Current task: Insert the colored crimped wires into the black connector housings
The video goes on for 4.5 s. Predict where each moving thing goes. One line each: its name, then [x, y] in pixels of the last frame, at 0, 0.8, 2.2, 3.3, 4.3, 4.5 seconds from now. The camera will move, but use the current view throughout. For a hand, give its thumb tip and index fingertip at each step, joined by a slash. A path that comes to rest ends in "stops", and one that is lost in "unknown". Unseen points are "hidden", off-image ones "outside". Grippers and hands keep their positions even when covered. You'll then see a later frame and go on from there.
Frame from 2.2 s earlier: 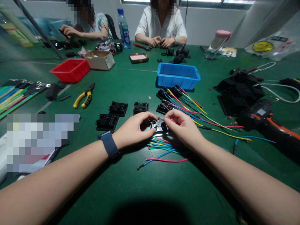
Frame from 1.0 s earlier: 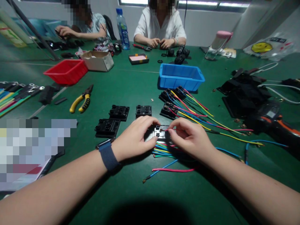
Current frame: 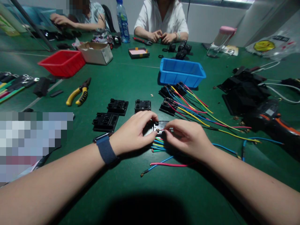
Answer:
right hand: [167, 134]/[165, 134] [167, 136]/[165, 137] [165, 135]/[162, 133] [165, 135]/[162, 133] [171, 132]/[173, 130] [171, 133]/[173, 131]

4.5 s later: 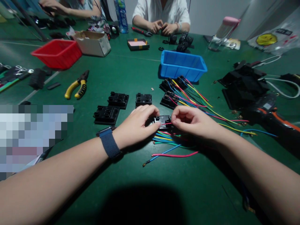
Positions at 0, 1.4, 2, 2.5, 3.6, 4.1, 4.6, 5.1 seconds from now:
black connector housing: [162, 122] [162, 122] [163, 121] [160, 115] hidden [160, 115] stops
thin red crimped wire: [170, 124] [170, 126] [170, 127] [169, 119] hidden [176, 116] stops
left hand: [161, 123]/[159, 119] [160, 123]/[159, 118] [160, 123]/[159, 118] [158, 116]/[156, 111] unknown
right hand: [172, 125]/[175, 123] [172, 131]/[173, 126] [171, 131]/[176, 127] [175, 126]/[171, 126] [167, 137]/[166, 136] [165, 145]/[165, 143] [168, 141]/[168, 143] [164, 138]/[164, 137]

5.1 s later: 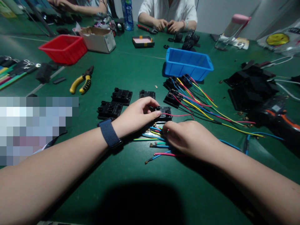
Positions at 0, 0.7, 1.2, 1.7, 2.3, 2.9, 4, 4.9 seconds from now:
thin red crimped wire: [180, 116] [180, 113] [181, 115] [180, 112] [167, 113] [178, 116] [173, 117] [173, 118]
red crimped wire with dark tip: hidden hidden hidden hidden hidden [180, 106] [176, 111] [174, 111]
right hand: [167, 135]/[167, 135] [166, 133]/[167, 132] [167, 133]/[168, 136] [170, 133]/[165, 135] [168, 130]/[167, 131] [186, 112]/[184, 110] [179, 113]/[176, 114] [178, 116]/[172, 113]

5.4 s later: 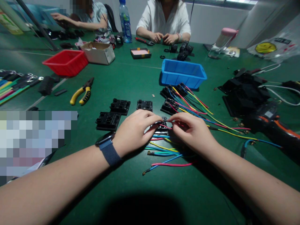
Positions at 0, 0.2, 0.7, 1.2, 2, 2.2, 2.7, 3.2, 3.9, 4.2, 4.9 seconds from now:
thin red crimped wire: [169, 128] [169, 128] [169, 128] [169, 128] [169, 129] [169, 129] [169, 129] [178, 126] [182, 133] stops
red crimped wire with dark tip: [170, 121] [170, 121] [170, 121] [170, 121] [170, 122] [170, 122] [171, 123] [182, 126] [189, 129] stops
long blue crimped wire: [250, 140] [250, 140] [250, 140] [250, 140] [250, 140] [250, 140] [250, 140] [250, 140] [250, 140] [249, 149] [241, 158]
left hand: [156, 127]/[162, 122] [156, 128]/[162, 122] [157, 127]/[162, 122] [156, 127]/[162, 123] [157, 126]/[163, 119] [155, 127]/[164, 120] [157, 127]/[164, 121] [159, 125]/[160, 116] [159, 126]/[159, 117] [159, 125]/[159, 118] [162, 127]/[160, 118]
right hand: [174, 126]/[168, 124] [175, 126]/[168, 124] [174, 126]/[168, 124] [174, 126]/[167, 124] [174, 126]/[167, 124] [174, 126]/[168, 124] [175, 127]/[171, 128] [192, 120]/[182, 119] [266, 139]/[252, 139] [257, 182]/[233, 168] [258, 182]/[239, 167]

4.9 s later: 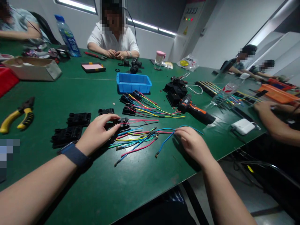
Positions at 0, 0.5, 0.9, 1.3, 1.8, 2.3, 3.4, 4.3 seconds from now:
thin red crimped wire: [139, 126] [138, 126] [139, 125] [138, 126] [137, 126] [136, 125] [130, 123] [133, 125]
red crimped wire with dark tip: [143, 121] [143, 121] [144, 121] [144, 121] [143, 120] [137, 120] [129, 120] [136, 121]
long blue crimped wire: [176, 129] [179, 128] [179, 128] [175, 126] [171, 129] [155, 122] [145, 116] [148, 114]
right hand: [182, 138]/[174, 134] [189, 128]/[188, 127] [187, 131]/[181, 123] [162, 140]/[159, 141] [159, 145]/[156, 147] [137, 112]/[135, 111] [135, 120]/[132, 121] [141, 118]/[137, 119]

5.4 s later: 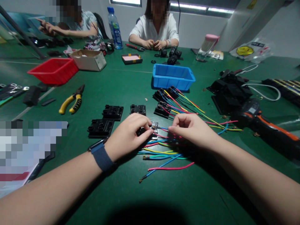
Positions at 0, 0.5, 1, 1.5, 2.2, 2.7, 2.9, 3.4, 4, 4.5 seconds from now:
thin red crimped wire: [165, 138] [165, 137] [165, 137] [164, 138] [164, 136] [162, 136] [159, 135] stops
left hand: [152, 131]/[150, 133] [154, 134]/[154, 128] [155, 134]/[154, 128] [153, 135]/[156, 132] [153, 135]/[156, 133] [154, 135]/[156, 132] [154, 135]/[155, 131] [155, 135]/[155, 131] [155, 136]/[156, 134] [153, 137]/[157, 135]
right hand: [168, 130]/[175, 131] [168, 132]/[177, 133] [167, 132]/[176, 133] [165, 131]/[177, 132] [164, 131]/[177, 133] [167, 133]/[166, 132] [166, 136]/[161, 133] stops

